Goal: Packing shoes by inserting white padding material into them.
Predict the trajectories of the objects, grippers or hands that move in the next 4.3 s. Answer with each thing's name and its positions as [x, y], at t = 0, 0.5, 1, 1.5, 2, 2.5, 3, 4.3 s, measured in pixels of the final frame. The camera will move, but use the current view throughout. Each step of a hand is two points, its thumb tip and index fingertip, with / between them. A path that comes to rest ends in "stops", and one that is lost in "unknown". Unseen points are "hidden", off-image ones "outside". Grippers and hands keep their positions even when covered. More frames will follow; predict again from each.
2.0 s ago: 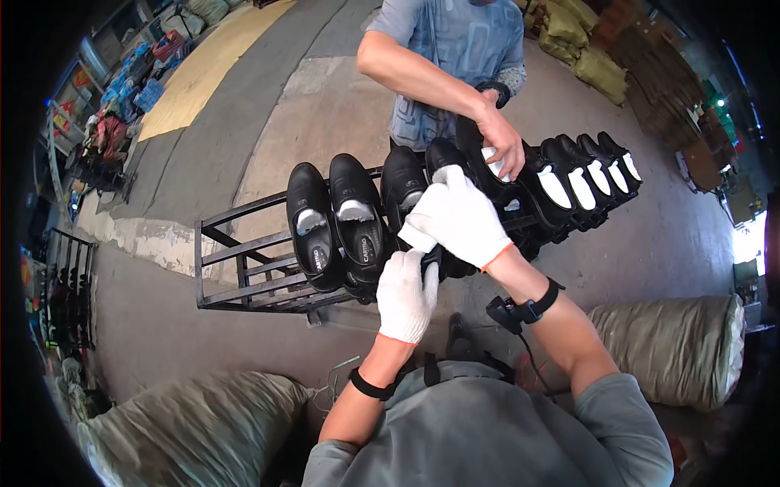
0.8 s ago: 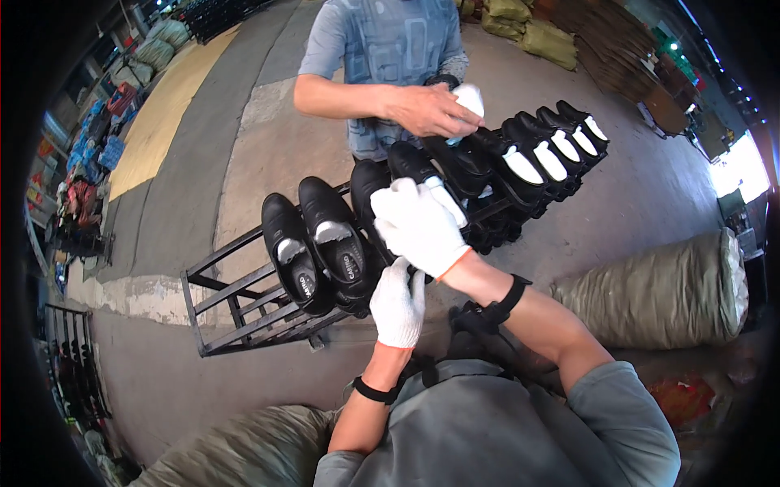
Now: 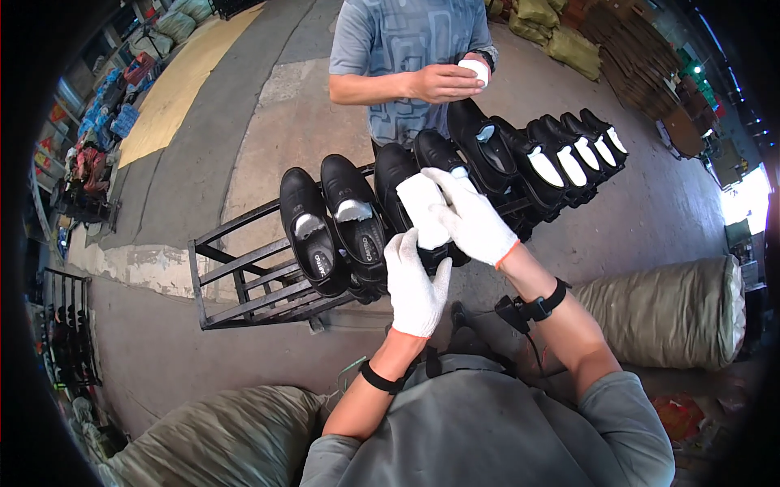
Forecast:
left hand: [443, 259]/[415, 228] [447, 259]/[407, 228] [448, 256]/[404, 226] [441, 264]/[396, 234] [522, 308]/[523, 296] [727, 298]/[734, 293] [718, 335]/[718, 332] [622, 319]/[601, 250]
right hand: [439, 210]/[432, 171] [443, 210]/[430, 194] [433, 222]/[432, 218] [463, 218]/[452, 208] [669, 260]/[673, 244] [728, 332]/[736, 322] [691, 215]/[689, 192] [612, 264]/[593, 229]

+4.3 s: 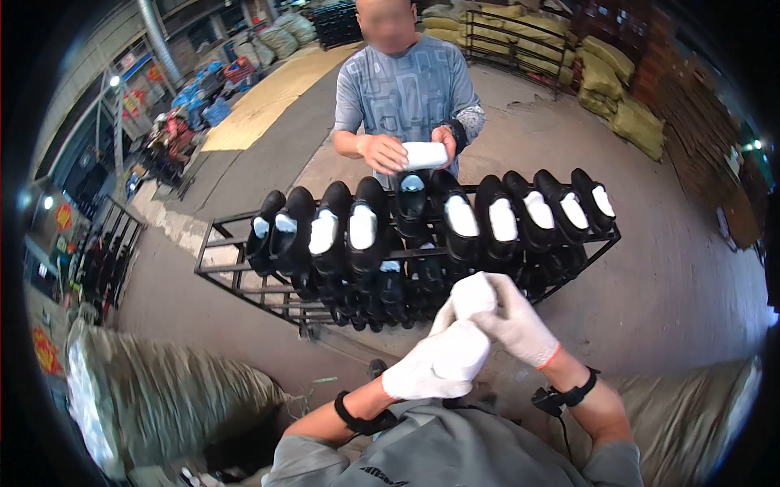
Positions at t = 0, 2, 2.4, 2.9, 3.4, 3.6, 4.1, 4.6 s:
white foam shoe padding: [473, 297] [296, 223] [302, 239] [287, 230] stops
white foam shoe padding: [461, 349] [298, 287] [309, 292] [255, 266] [241, 254] [248, 250] [262, 236] [274, 237]
left hand: [465, 388]/[465, 300] [290, 300]/[288, 277] [302, 307]/[295, 278] [258, 271]/[265, 260] [256, 273]/[238, 244] [255, 274]/[239, 248] [289, 275]/[259, 249] [291, 273]/[267, 248]
right hand: [471, 318]/[476, 279] [297, 229]/[299, 221] [308, 252]/[308, 244] [272, 254]/[267, 224] [240, 267]/[237, 236] [241, 268]/[247, 250] [266, 235]/[272, 229] [276, 236]/[281, 233]

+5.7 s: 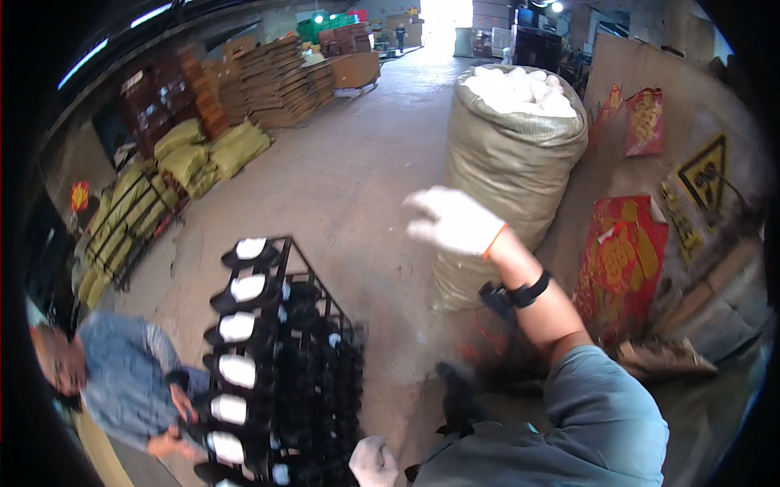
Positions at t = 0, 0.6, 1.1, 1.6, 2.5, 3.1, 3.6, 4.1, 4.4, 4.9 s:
white foam shoe padding: hidden hidden hidden [430, 144] [337, 320] [341, 286] [320, 274] [303, 293] [306, 291] [303, 282]
white foam shoe padding: hidden hidden hidden [428, 176] [356, 329] [363, 293] [354, 284] [338, 279] stops
white foam shoe padding: hidden hidden hidden [468, 211] [392, 350] hidden hidden [364, 298] [362, 297] [370, 296]
left hand: [386, 448]/[386, 441] [550, 118]/[546, 105] [520, 112]/[512, 108] [455, 189]/[422, 170] [377, 334]/[364, 324] [372, 288]/[350, 290] [360, 281]/[343, 284] [348, 275]/[335, 280] [345, 277]/[334, 284] [353, 280]/[338, 286]
right hand: [417, 232]/[413, 205] [539, 120]/[544, 104] unknown

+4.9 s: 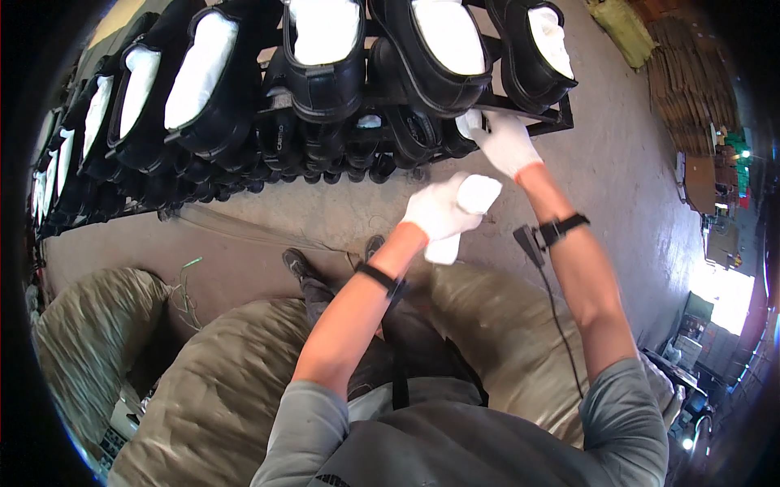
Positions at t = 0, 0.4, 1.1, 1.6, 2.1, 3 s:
white foam shoe padding: [478, 195] [440, 201] [430, 123] hidden hidden [426, 117]
white foam shoe padding: [444, 245] [407, 259] [417, 231] [448, 199] [427, 198] [343, 111]
left hand: [472, 218]/[463, 185] [441, 208]/[451, 197] [423, 169]/[429, 178] [422, 156]/[435, 146] [407, 148]/[413, 142] [309, 150]/[330, 149]
right hand: [472, 129]/[474, 117] [462, 216]/[446, 170] [419, 125]/[442, 104] [403, 122]/[418, 110] [397, 124]/[410, 112] [331, 102]/[350, 90]

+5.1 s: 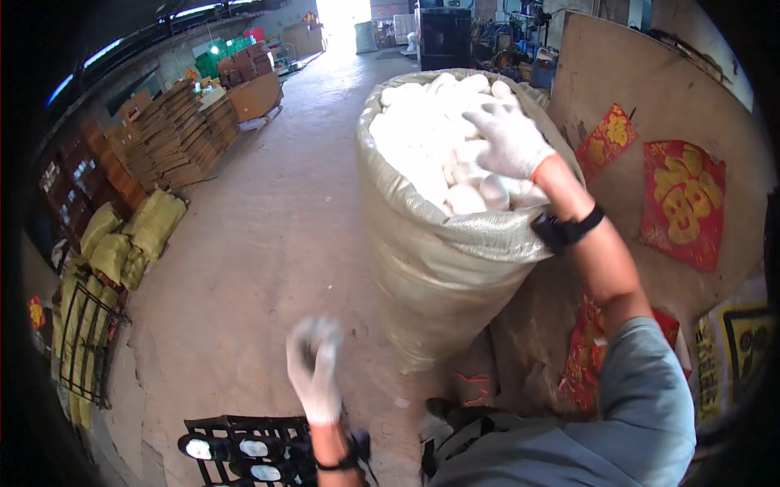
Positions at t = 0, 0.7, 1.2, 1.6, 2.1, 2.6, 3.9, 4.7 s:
white foam shoe padding: hidden hidden [454, 86] [305, 356] outside outside outside outside
white foam shoe padding: hidden hidden [430, 101] [321, 389] outside outside outside outside
white foam shoe padding: hidden hidden [446, 146] [353, 393] outside outside outside outside
left hand: [333, 341]/[318, 322] [437, 137]/[416, 109] [444, 116]/[413, 89] [296, 386]/[291, 350] outside outside outside outside
right hand: [475, 162]/[472, 124] [510, 176]/[504, 161] [447, 102]/[444, 85] [334, 361]/[279, 344] outside outside outside outside

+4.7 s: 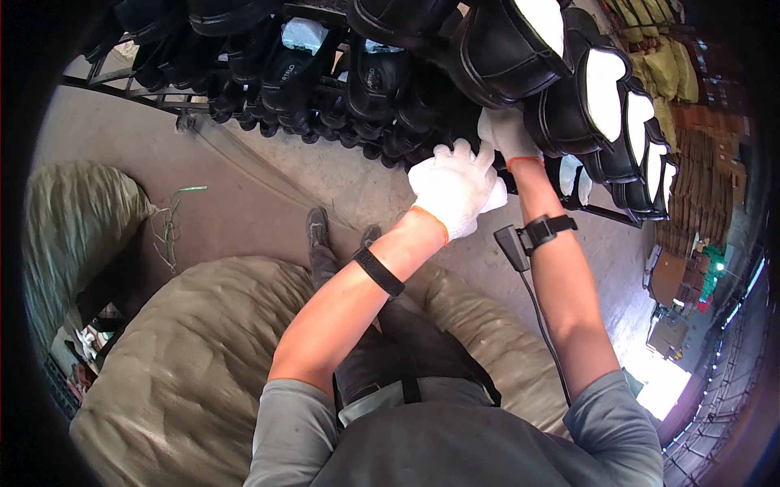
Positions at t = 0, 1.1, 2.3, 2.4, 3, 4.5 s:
white foam shoe padding: [491, 195] [483, 174] [469, 137] [468, 139] [439, 88] [437, 87]
white foam shoe padding: [423, 178] [474, 213] [419, 201] [417, 201] hidden [427, 164]
left hand: [466, 206]/[479, 179] [480, 196]/[475, 166] [443, 156]/[434, 157] [445, 162]/[430, 155] [429, 153]/[424, 118] [431, 173]/[419, 128]
right hand: [488, 108]/[496, 106] [482, 106]/[489, 102] [458, 129]/[475, 113] [462, 125]/[477, 112] [432, 77]/[443, 79] [441, 72]/[441, 59]

